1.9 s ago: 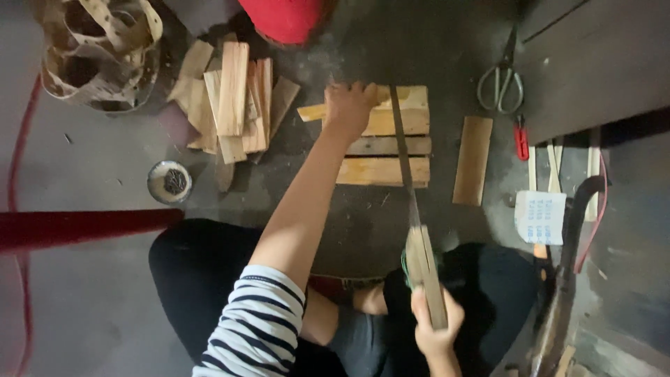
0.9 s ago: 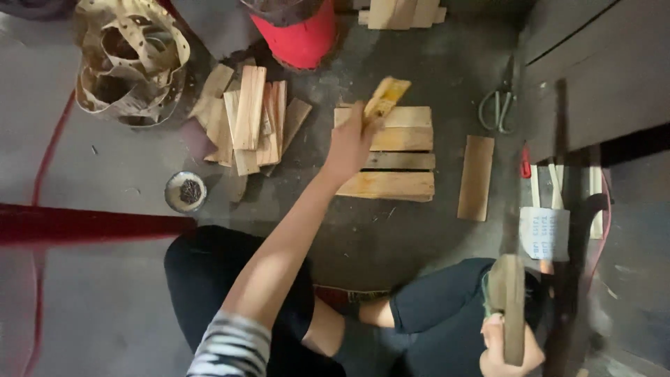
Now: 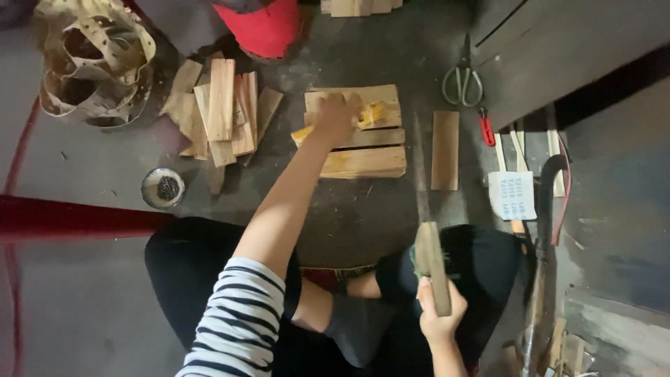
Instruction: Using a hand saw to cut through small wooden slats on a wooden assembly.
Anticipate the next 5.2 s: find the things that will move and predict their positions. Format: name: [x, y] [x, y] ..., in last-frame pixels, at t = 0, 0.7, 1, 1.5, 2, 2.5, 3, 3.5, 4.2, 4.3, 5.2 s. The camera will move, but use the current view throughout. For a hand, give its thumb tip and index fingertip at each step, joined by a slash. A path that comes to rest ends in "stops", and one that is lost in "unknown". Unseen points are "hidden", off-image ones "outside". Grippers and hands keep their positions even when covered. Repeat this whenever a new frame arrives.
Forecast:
hand saw with wooden handle: [424, 209] [406, 211] [401, 204] [397, 207] [393, 211] [387, 204] [382, 201] [385, 197] [466, 192] [465, 199] [480, 191]
yellow-stained wooden slat: [338, 124] [329, 125] [333, 110] [333, 106] [330, 105] [331, 106] [331, 103] [335, 107] [334, 103] [333, 96] [202, 114]
left hand: [350, 123]/[353, 101] [343, 130]/[331, 110] [347, 118]/[342, 94] [349, 115]/[342, 90] [346, 113]/[338, 91] [347, 110]/[338, 91] [347, 108]/[339, 90] [348, 111]/[343, 92] [349, 111]/[343, 90] [343, 107]/[339, 82] [208, 115]/[203, 127]
right hand: [426, 283]/[422, 289] [411, 284]/[408, 286] [405, 279]/[403, 279] [401, 277]/[399, 279] [398, 281]/[397, 280] [390, 275]/[389, 274] [383, 267]/[383, 269] [384, 262]/[385, 267] [474, 256]/[483, 264] [470, 262]/[478, 271] [476, 252]/[484, 265]

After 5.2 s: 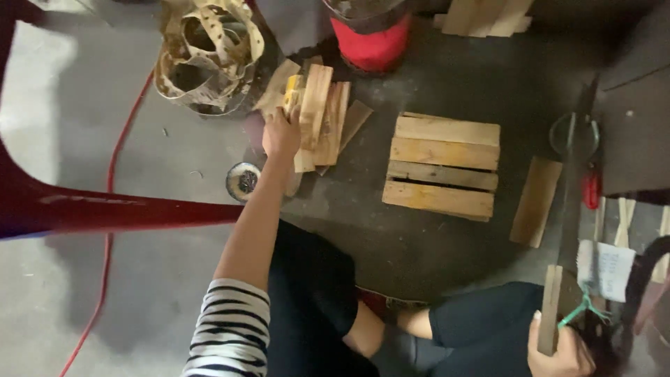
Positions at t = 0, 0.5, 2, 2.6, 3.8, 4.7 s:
hand saw with wooden handle: [566, 253] [564, 257] [512, 294] [448, 314] [597, 205] [577, 205]
yellow-stained wooden slat: [290, 107] [287, 122] [292, 135] [344, 174] [392, 296] [424, 300]
long curved billhook knife: [626, 319] [626, 319] [626, 319] [626, 319] [626, 319] [613, 324]
left hand: [296, 109]/[287, 119] [306, 165]/[290, 140] [318, 139]/[292, 124] [335, 167]/[336, 150] [406, 280]/[400, 265] [426, 280]/[440, 276]
right hand: [544, 318]/[552, 336] [534, 318]/[545, 333] [490, 370]/[492, 371] outside [567, 261]/[585, 261] [596, 339]/[609, 345]

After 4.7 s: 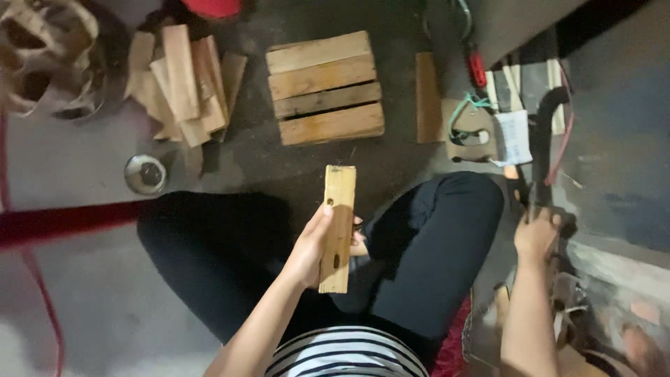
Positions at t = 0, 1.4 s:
yellow-stained wooden slat: [337, 228] [297, 207]
long curved billhook knife: [540, 194] [418, 206]
left hand: [330, 209]/[350, 202] [311, 203]/[309, 180]
right hand: [528, 212]/[539, 213] [407, 226]/[427, 218]

